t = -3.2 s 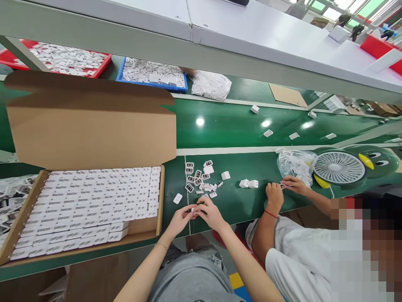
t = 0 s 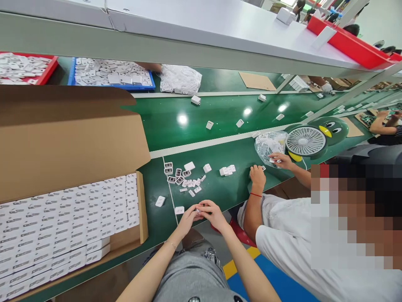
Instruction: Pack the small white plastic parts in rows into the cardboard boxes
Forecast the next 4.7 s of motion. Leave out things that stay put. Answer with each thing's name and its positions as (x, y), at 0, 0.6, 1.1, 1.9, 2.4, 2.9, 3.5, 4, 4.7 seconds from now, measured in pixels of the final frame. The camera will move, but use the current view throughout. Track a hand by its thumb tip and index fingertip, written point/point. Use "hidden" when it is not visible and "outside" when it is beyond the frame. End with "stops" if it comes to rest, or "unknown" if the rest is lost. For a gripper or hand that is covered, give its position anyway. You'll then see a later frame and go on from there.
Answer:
small white plastic housing: (180, 210) (180, 210) (180, 210) (180, 210) (177, 214) (114, 246) hidden hidden hidden
small white plastic housing: (197, 211) (198, 210) (201, 209) (116, 254) (115, 255) (101, 263) hidden hidden hidden
small white plastic housing: (160, 201) (160, 201) (160, 201) (160, 201) (160, 201) (160, 201) (179, 190) (195, 181) (208, 168)
left hand: (198, 212)/(203, 207) (201, 210)/(203, 206) (200, 210)/(203, 207) (76, 280)/(80, 266) (113, 258)/(121, 251) (88, 279)/(99, 266) (158, 210)/(162, 200) (194, 185)/(198, 182) (208, 172)/(216, 167)
right hand: (200, 213)/(196, 208) (202, 213)/(198, 209) (202, 212)/(198, 204) (121, 259)/(113, 254) (181, 217)/(171, 213) (120, 253)/(108, 247) (180, 214)/(173, 214) (193, 214)/(187, 214) (221, 168)/(225, 165)

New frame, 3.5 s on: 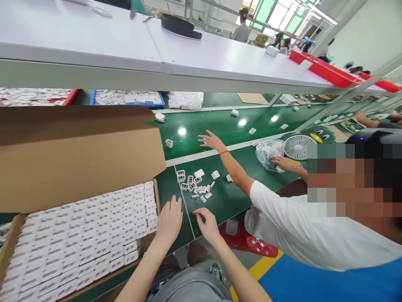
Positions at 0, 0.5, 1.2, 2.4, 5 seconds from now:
small white plastic housing: (194, 196) (207, 186) (218, 174) hidden hidden
small white plastic housing: (229, 178) (229, 178) (229, 175) (152, 255) hidden
left hand: (177, 213)/(180, 204) (208, 189)/(211, 186) (218, 177)/(225, 172) (126, 283)/(135, 261) unknown
right hand: (198, 217)/(191, 217) (208, 218)/(203, 218) (229, 173)/(233, 171) (154, 269)/(145, 250) unknown

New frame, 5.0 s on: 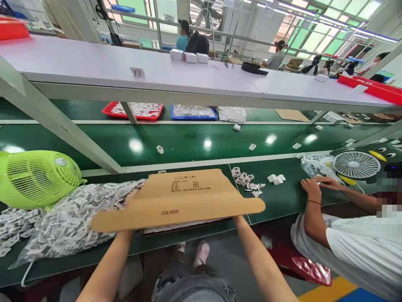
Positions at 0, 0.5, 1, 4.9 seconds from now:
brown cardboard box with hinged lid: hidden (194, 202) (194, 211) (197, 213)

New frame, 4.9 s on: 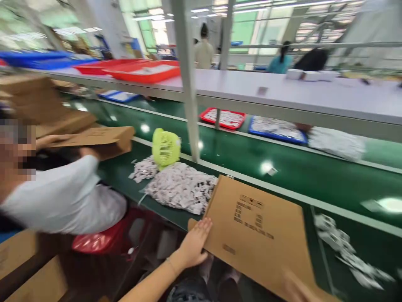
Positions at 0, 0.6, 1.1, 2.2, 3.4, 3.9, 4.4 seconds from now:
brown cardboard box with hinged lid: (256, 231) (249, 222) (252, 224) (250, 216) (258, 206) (263, 208) (257, 214)
left hand: (204, 251)/(213, 226) (198, 233)/(200, 220) (200, 231)/(201, 219) (205, 219)/(206, 205) (215, 225)/(226, 206) (214, 221)/(228, 206) (207, 212)/(225, 206)
right hand: (297, 264)/(298, 245) outside/(317, 290) (357, 255)/(341, 240) (300, 274)/(301, 260) (266, 226)/(260, 210) unknown

